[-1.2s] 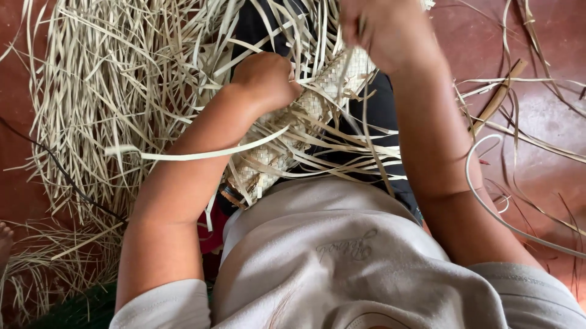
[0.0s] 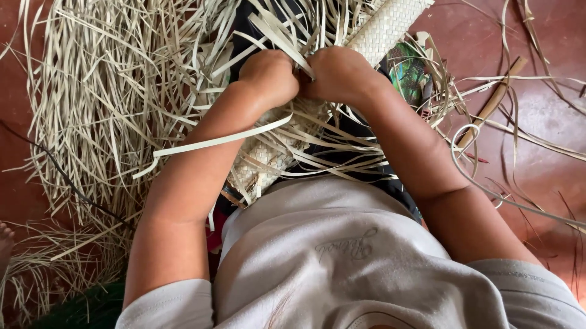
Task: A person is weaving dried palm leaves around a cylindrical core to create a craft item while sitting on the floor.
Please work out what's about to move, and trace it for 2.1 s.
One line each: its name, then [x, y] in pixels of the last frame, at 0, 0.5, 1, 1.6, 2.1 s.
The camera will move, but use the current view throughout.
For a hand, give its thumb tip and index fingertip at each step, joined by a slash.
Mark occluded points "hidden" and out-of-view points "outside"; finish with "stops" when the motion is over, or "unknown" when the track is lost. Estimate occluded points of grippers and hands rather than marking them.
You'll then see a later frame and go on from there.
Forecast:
left hand: [285, 82]/[285, 83] [299, 85]/[284, 79] [293, 82]/[284, 85] [304, 82]/[287, 86] [302, 78]/[286, 84]
right hand: [308, 92]/[322, 84] [313, 66]/[312, 54] [315, 63]/[327, 59] [310, 95]/[313, 89] [318, 104]/[343, 101]

